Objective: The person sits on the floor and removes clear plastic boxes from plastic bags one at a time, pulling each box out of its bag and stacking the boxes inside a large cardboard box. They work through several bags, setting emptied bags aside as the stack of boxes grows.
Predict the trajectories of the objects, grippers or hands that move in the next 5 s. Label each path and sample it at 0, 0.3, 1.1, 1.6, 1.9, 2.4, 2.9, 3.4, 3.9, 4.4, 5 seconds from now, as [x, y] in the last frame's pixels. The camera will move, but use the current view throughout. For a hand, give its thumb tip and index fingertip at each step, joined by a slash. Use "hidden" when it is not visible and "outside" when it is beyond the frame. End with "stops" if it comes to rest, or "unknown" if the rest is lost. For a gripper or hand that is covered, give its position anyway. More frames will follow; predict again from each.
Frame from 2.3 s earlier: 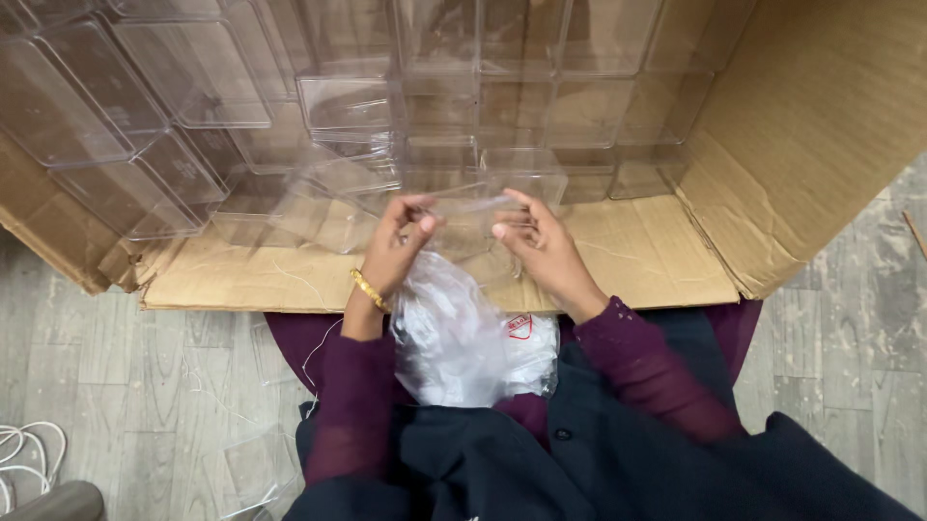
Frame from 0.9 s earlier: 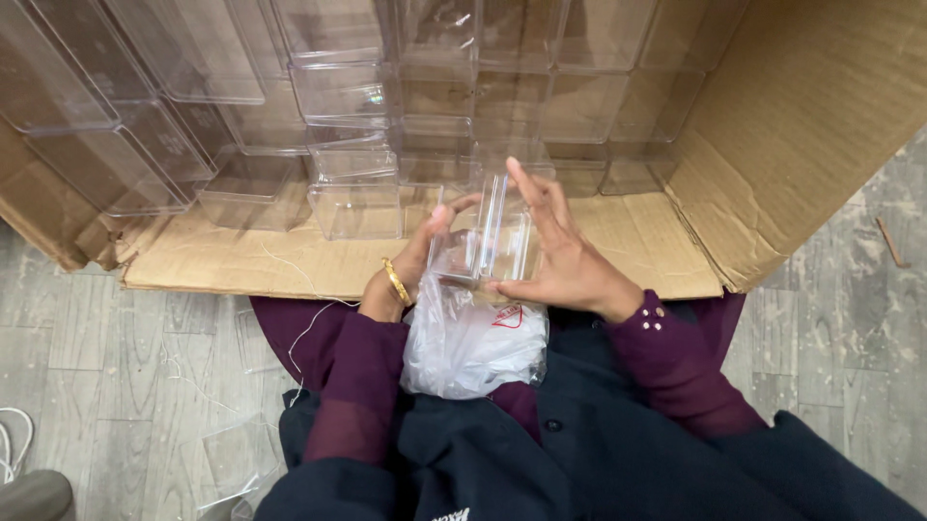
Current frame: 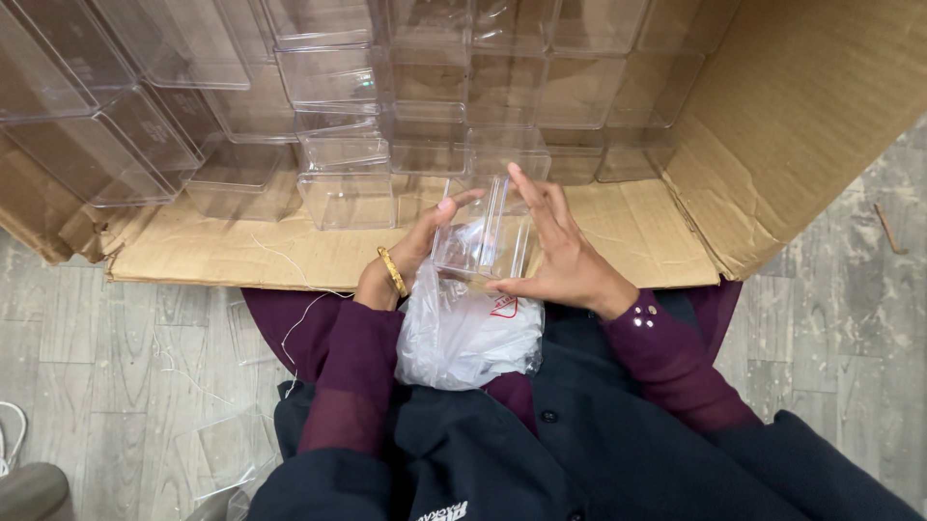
clear plastic box: [466, 232] [467, 232] [474, 235] [482, 232] [474, 236] [483, 234] [485, 234] [519, 196] [541, 201] stops
thin clear plastic bag: [435, 321] [434, 322] [436, 326] [432, 322] [431, 327] [428, 336] [435, 340] [449, 311] [493, 290] [506, 298] [519, 276]
left hand: [447, 201]/[482, 195] [448, 202]/[481, 194] [452, 207]/[485, 213] [464, 200]/[478, 206] [481, 234]/[471, 169] [494, 290]/[479, 170] [508, 292]/[488, 173] [453, 199]/[433, 137] [491, 213]/[502, 192] [462, 207]/[470, 231] [482, 219]/[457, 221]
right hand: [491, 293]/[512, 166] [491, 297]/[512, 170] [494, 300]/[512, 176] [497, 288]/[521, 170] [497, 292]/[505, 176] [502, 294]/[498, 175] [500, 298]/[501, 176] [494, 227]/[568, 148] [519, 221]/[515, 214] [577, 228]/[575, 252] [648, 216]/[633, 220]

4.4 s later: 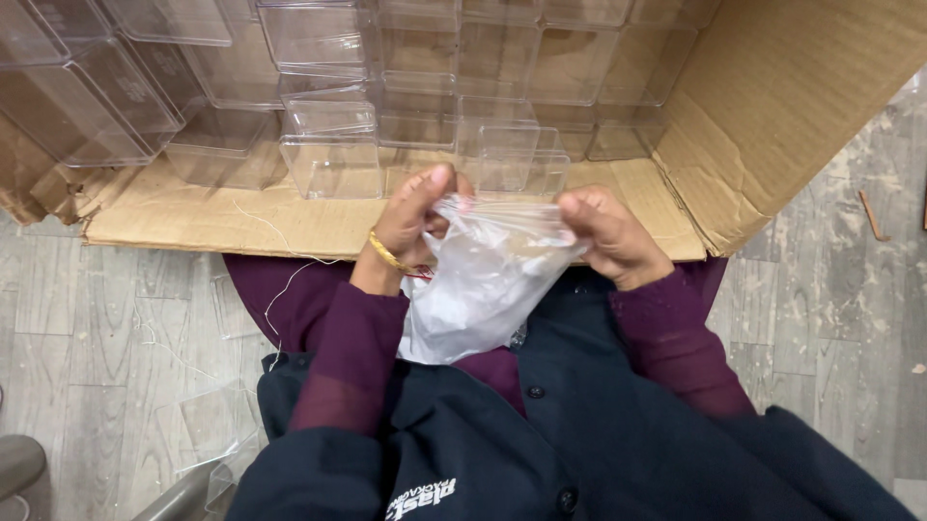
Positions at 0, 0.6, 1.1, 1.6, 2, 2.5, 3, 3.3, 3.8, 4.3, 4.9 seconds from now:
clear plastic box: [521, 162] [521, 162] [521, 162] [520, 194] [580, 238] [737, 285] hidden hidden hidden hidden hidden
thin clear plastic bag: [490, 268] [503, 246] [530, 206] [509, 200] [541, 231] [759, 242] hidden hidden hidden hidden hidden
left hand: [447, 175]/[455, 201] [468, 190]/[442, 191] [472, 162]/[473, 155] [478, 194]/[459, 189] [458, 106]/[457, 114] [442, 125]/[430, 110] [437, 140]/[443, 133] [430, 136]/[439, 112] [434, 133]/[428, 111] [484, 211]/[499, 191] [481, 150]/[488, 130]
right hand: [561, 198]/[559, 223] [631, 186]/[616, 190] [568, 146]/[561, 140] [545, 198]/[536, 174] [584, 121]/[573, 108] [866, 210]/[818, 197] [827, 139]/[807, 117] [904, 79]/[893, 57] [485, 187]/[486, 182] [524, 170]/[520, 144] [507, 185]/[515, 181]

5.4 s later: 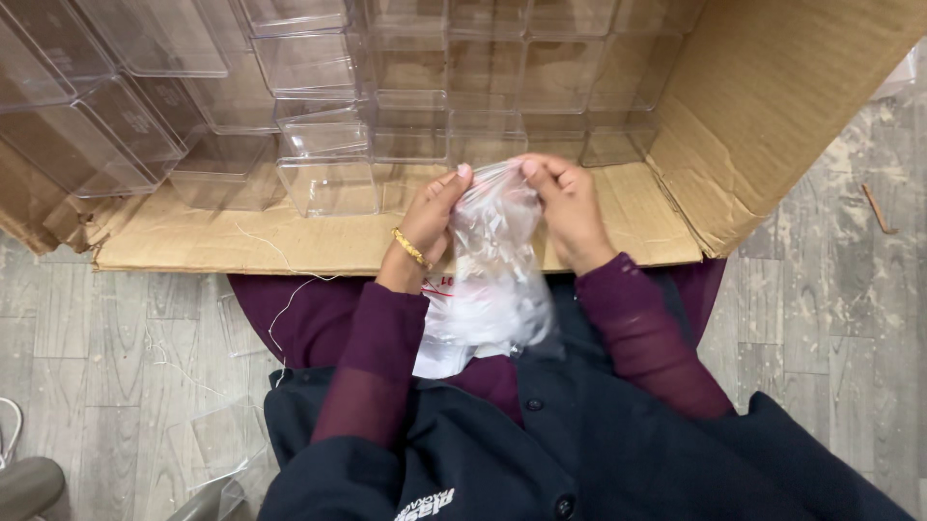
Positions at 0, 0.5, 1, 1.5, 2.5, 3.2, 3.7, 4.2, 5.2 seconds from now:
thin clear plastic bag: [500, 246] [519, 223] [507, 196] [523, 200] [534, 188] [532, 253] [815, 225] hidden hidden
clear plastic box: [485, 143] [485, 143] [485, 143] [506, 170] [544, 195] [571, 278] [818, 222] hidden hidden
left hand: [467, 174]/[489, 179] [452, 168]/[446, 186] [444, 121]/[433, 119] [455, 133]/[453, 140] [454, 91]/[472, 94] [509, 106]/[509, 106] [361, 79]/[229, 33] [355, 108]/[245, 28] [449, 171]/[471, 152]
right hand: [526, 170]/[513, 173] [609, 155]/[595, 178] [530, 120]/[524, 112] [543, 129]/[538, 131] [583, 99]/[578, 91] [566, 219]/[538, 230] [848, 225]/[830, 223] [913, 55]/[912, 39] [575, 166]/[558, 142]

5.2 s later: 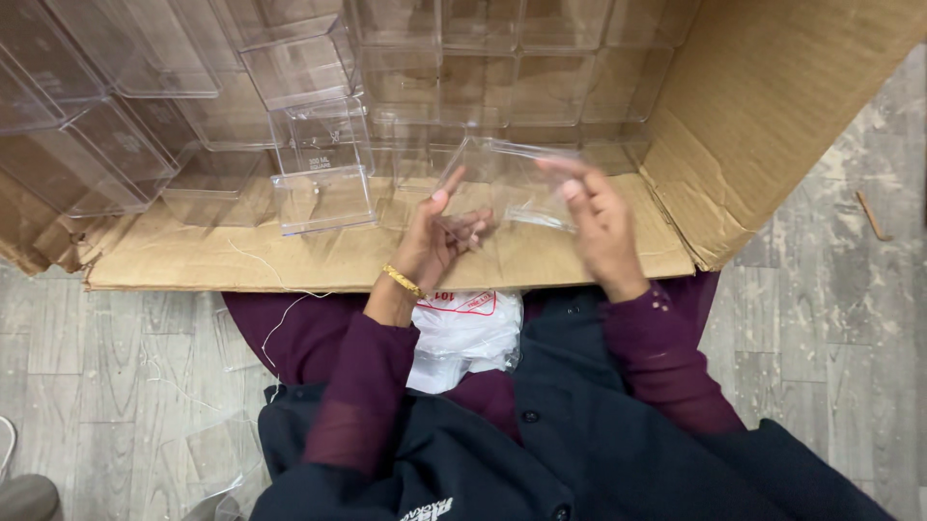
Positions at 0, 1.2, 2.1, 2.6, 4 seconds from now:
clear plastic lid: [504, 188] [482, 231] [282, 331] [148, 398] [148, 398]
clear plastic lid: [533, 185] [517, 223] [540, 197] [562, 199] [479, 211]
clear plastic box: hidden hidden hidden [426, 93] [442, 210]
left hand: [441, 188]/[464, 167] [479, 231]/[464, 188] [306, 305]/[291, 304] [411, 108]/[427, 101] [409, 189]/[454, 172]
right hand: [566, 184]/[550, 159] [512, 269]/[524, 220] [520, 224]/[546, 157] [540, 209]/[579, 145] [468, 275]/[471, 143]

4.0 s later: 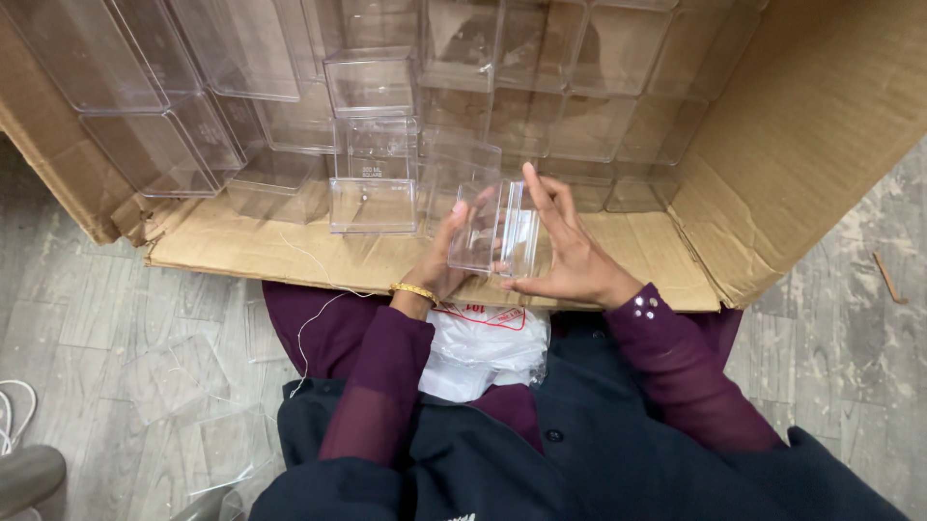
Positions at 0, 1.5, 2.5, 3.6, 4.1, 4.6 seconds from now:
clear plastic lid: [521, 232] [523, 249] [531, 226] [562, 191] stops
clear plastic box: [481, 229] [486, 235] [510, 219] [559, 208] stops
left hand: [459, 204]/[497, 193] [466, 205]/[499, 196] [518, 253]/[485, 197] [447, 203]/[418, 175] [441, 177]/[432, 148] [487, 113]/[475, 87]
right hand: [508, 291]/[527, 167] [509, 291]/[526, 176] [499, 259]/[563, 182] [508, 169]/[506, 162] [530, 204]/[522, 185] [523, 308]/[535, 250]

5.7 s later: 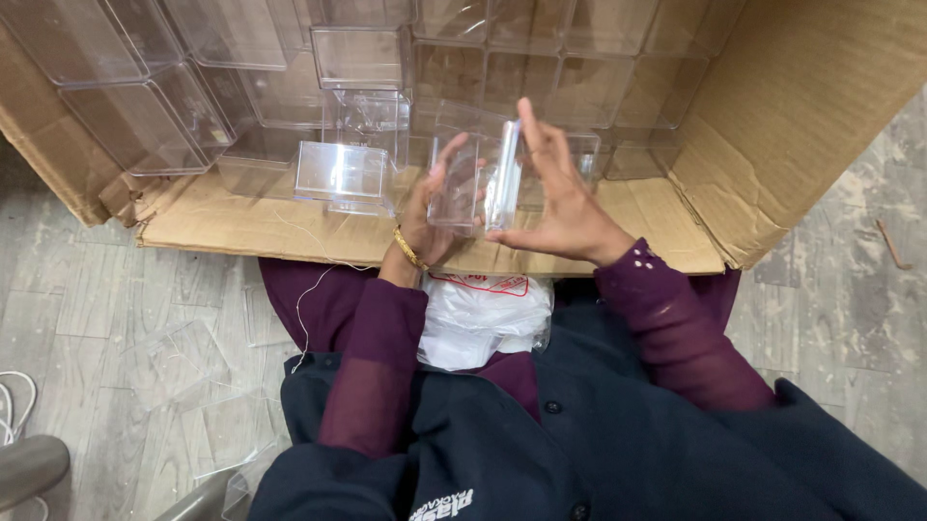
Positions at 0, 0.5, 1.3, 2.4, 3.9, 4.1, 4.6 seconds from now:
clear plastic box: [459, 181] [459, 186] [463, 188] [466, 189] [569, 175] [567, 189] [569, 194]
clear plastic lid: [504, 177] [508, 189] [505, 189] [496, 184] [574, 161] [568, 171] [571, 177]
left hand: [434, 167]/[461, 136] [427, 176]/[458, 137] [440, 175]/[467, 142] [448, 169]/[485, 152] [464, 153]/[435, 93] [463, 171]/[432, 103] [451, 159]/[423, 101]
right hand: [493, 242]/[530, 105] [496, 250]/[511, 127] [492, 250]/[502, 127] [483, 244]/[505, 129] [576, 175]/[609, 130] [569, 188]/[609, 136] [461, 238]/[460, 208]

